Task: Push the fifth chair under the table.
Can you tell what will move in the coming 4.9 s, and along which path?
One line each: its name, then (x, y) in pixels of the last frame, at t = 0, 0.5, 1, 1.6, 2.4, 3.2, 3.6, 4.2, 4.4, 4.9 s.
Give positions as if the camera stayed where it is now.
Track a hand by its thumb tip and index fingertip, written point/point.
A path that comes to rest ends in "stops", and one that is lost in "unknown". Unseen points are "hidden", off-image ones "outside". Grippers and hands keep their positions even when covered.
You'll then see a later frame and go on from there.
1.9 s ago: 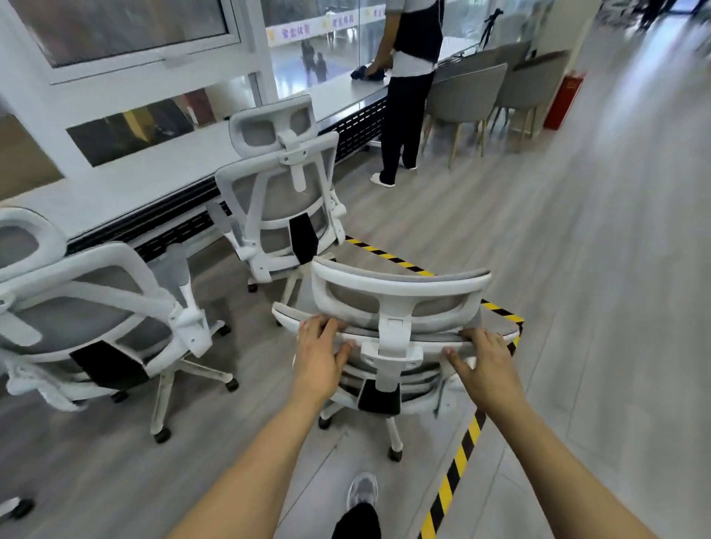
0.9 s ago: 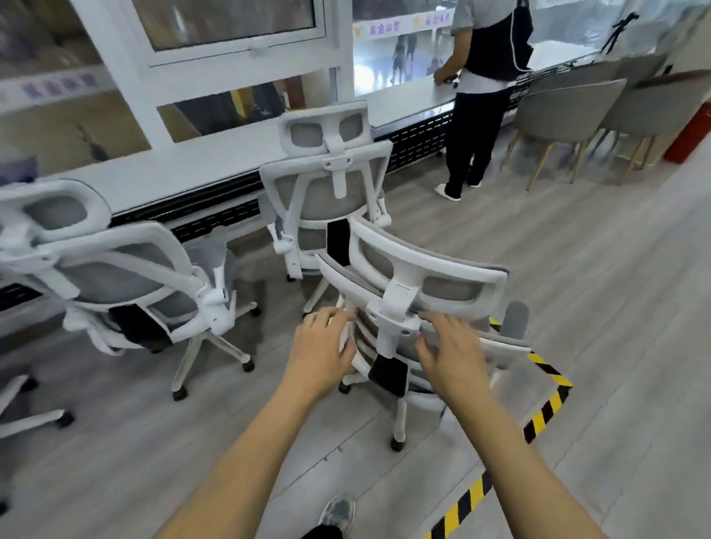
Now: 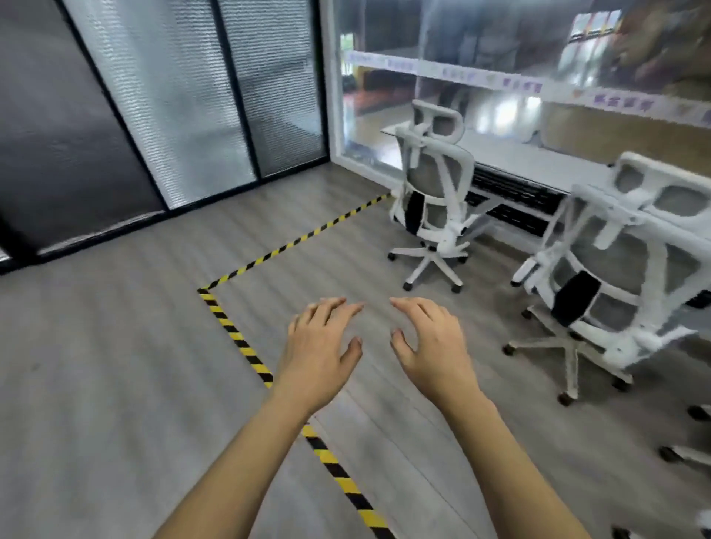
left hand: (359, 333)/(359, 303) outside outside outside outside outside outside outside outside outside
right hand: (397, 330)/(394, 303) (25, 316)/(23, 296) outside outside outside outside outside outside outside outside

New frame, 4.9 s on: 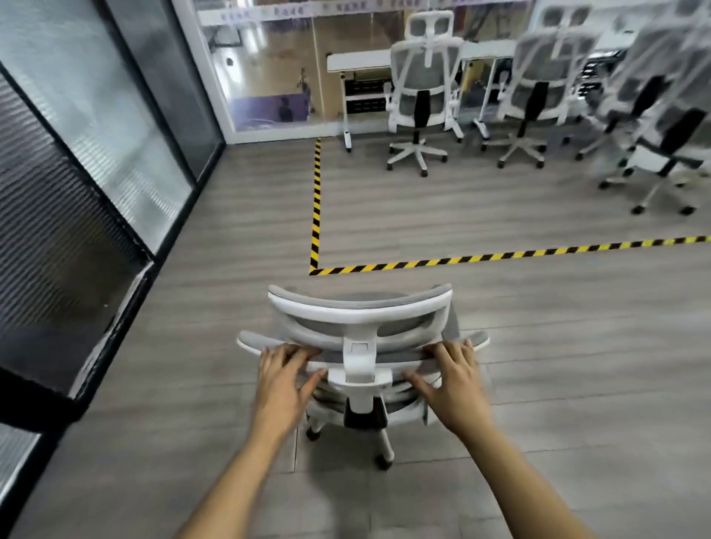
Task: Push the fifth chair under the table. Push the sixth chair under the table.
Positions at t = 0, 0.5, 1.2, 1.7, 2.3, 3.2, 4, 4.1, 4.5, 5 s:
white mesh office chair: (363, 372) (463, 273) (532, 193) (560, 156) (569, 133) (579, 124) stops
left hand: (328, 362)/(323, 347) (457, 213)/(455, 206) (549, 114)/(545, 115) (575, 85)/(575, 80) (590, 67)/(595, 53) (575, 44)/(570, 42) (546, 105)/(535, 102) (544, 124)/(534, 121) (536, 199)/(525, 205) outside
right hand: (414, 365)/(431, 354) (519, 234)/(529, 228) (594, 129)/(601, 129) (618, 89)/(623, 90) (634, 63)/(636, 68) (582, 44)/(577, 40) (529, 95)/(517, 90) (522, 113)/(511, 107) (492, 200)/(482, 202) (493, 529)/outside

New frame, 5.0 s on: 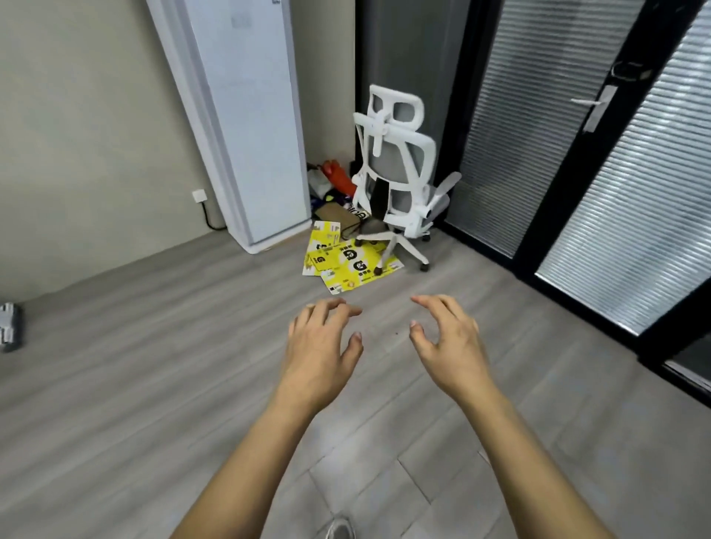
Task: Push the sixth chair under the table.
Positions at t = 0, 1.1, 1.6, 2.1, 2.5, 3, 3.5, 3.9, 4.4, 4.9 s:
white mesh office chair: (394, 178) (394, 178) (394, 177) (397, 190) (396, 216) (402, 275) (429, 397) outside outside hidden
left hand: (356, 325)/(358, 304) (349, 117)/(350, 116) (367, 113)/(372, 110) (363, 122)/(365, 125) (366, 133)/(372, 137) (384, 177)/(393, 182) (426, 267)/(439, 274) (530, 441)/(550, 457) outside unknown
right hand: (412, 316)/(410, 292) (385, 120)/(388, 114) (394, 123)/(404, 124) (380, 132)/(392, 138) (366, 147)/(375, 156) (363, 197)/(369, 208) (381, 304)/(381, 327) (444, 507)/outside unknown

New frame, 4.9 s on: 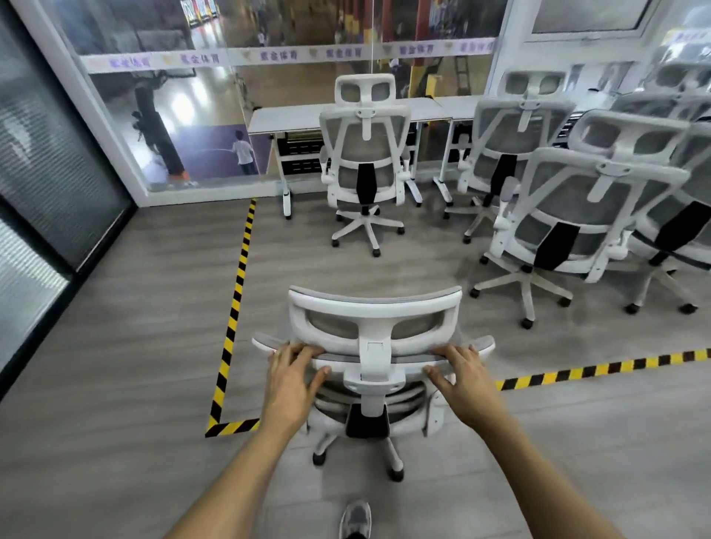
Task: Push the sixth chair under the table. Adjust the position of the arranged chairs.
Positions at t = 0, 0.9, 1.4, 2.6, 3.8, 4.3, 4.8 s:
white mesh office chair: (372, 376) (394, 229) (394, 301) (394, 301) hidden hidden hidden
white mesh office chair: (366, 156) (366, 156) (366, 156) (366, 156) (373, 157) (367, 161) (335, 163)
left hand: (327, 363)/(322, 353) (359, 238)/(358, 211) (317, 221)/(319, 209) (271, 122)/(275, 118) (337, 98)/(336, 99) (335, 106)/(330, 110) (306, 107)/(303, 111)
right hand: (426, 364)/(431, 354) (429, 226)/(433, 222) (379, 210)/(379, 203) (305, 125)/(306, 115) (377, 99)/(383, 101) (372, 102)/(378, 107) (343, 107)/(349, 105)

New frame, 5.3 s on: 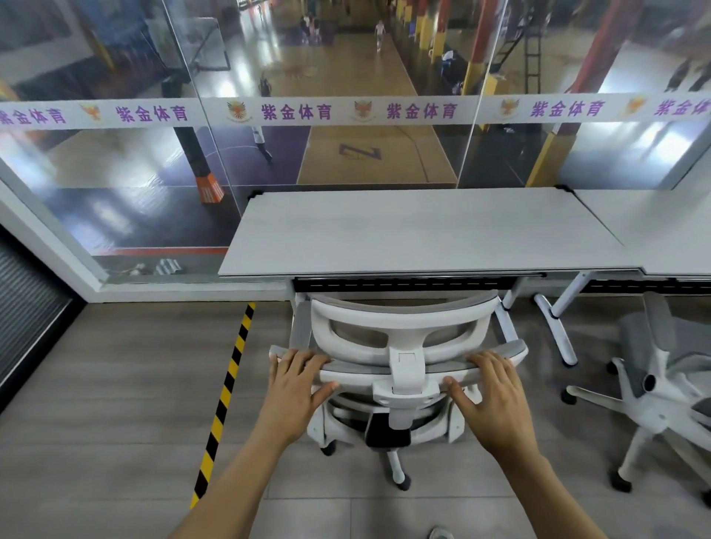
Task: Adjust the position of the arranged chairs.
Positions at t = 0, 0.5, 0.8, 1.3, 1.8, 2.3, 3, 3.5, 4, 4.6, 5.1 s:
white mesh office chair: (394, 378) (414, 361) (421, 362) (440, 356) (378, 341) stops
white mesh office chair: (669, 378) (669, 378) (669, 378) (669, 378) (669, 378) (669, 378) outside outside outside outside outside
left hand: (336, 379)/(330, 361) (372, 354)/(361, 341) (379, 356)/(369, 341) (398, 356)/(388, 341) (572, 355)/(574, 345) outside outside outside outside outside outside
right hand: (452, 381)/(471, 364) (478, 357)/(494, 342) (484, 359)/(502, 344) (507, 355)/(523, 343) (622, 354)/(632, 333) outside outside outside outside outside outside

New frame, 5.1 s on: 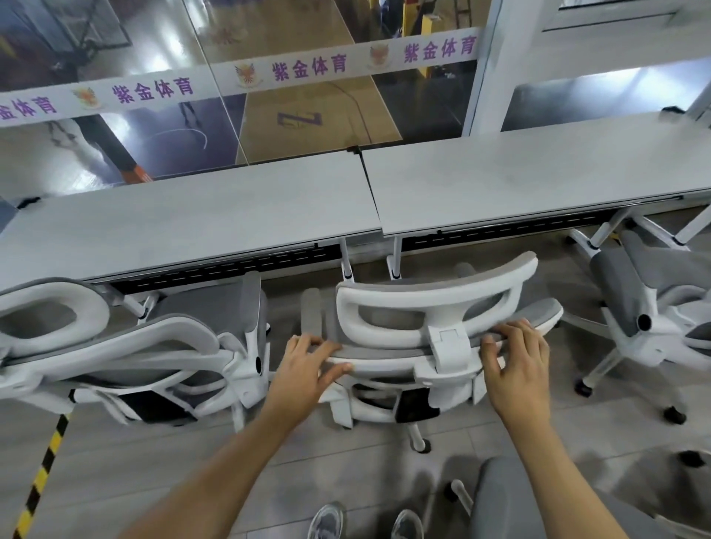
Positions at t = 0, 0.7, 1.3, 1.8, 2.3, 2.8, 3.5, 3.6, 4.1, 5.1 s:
white mesh office chair: (428, 350) (430, 338) (421, 339) (409, 324) stops
left hand: (347, 365)/(340, 351) (362, 351)/(355, 335) (375, 364)/(377, 350) (527, 512)/(543, 493) outside unknown
right hand: (491, 340)/(493, 336) (494, 326)/(499, 322) (510, 355)/(516, 333) outside unknown

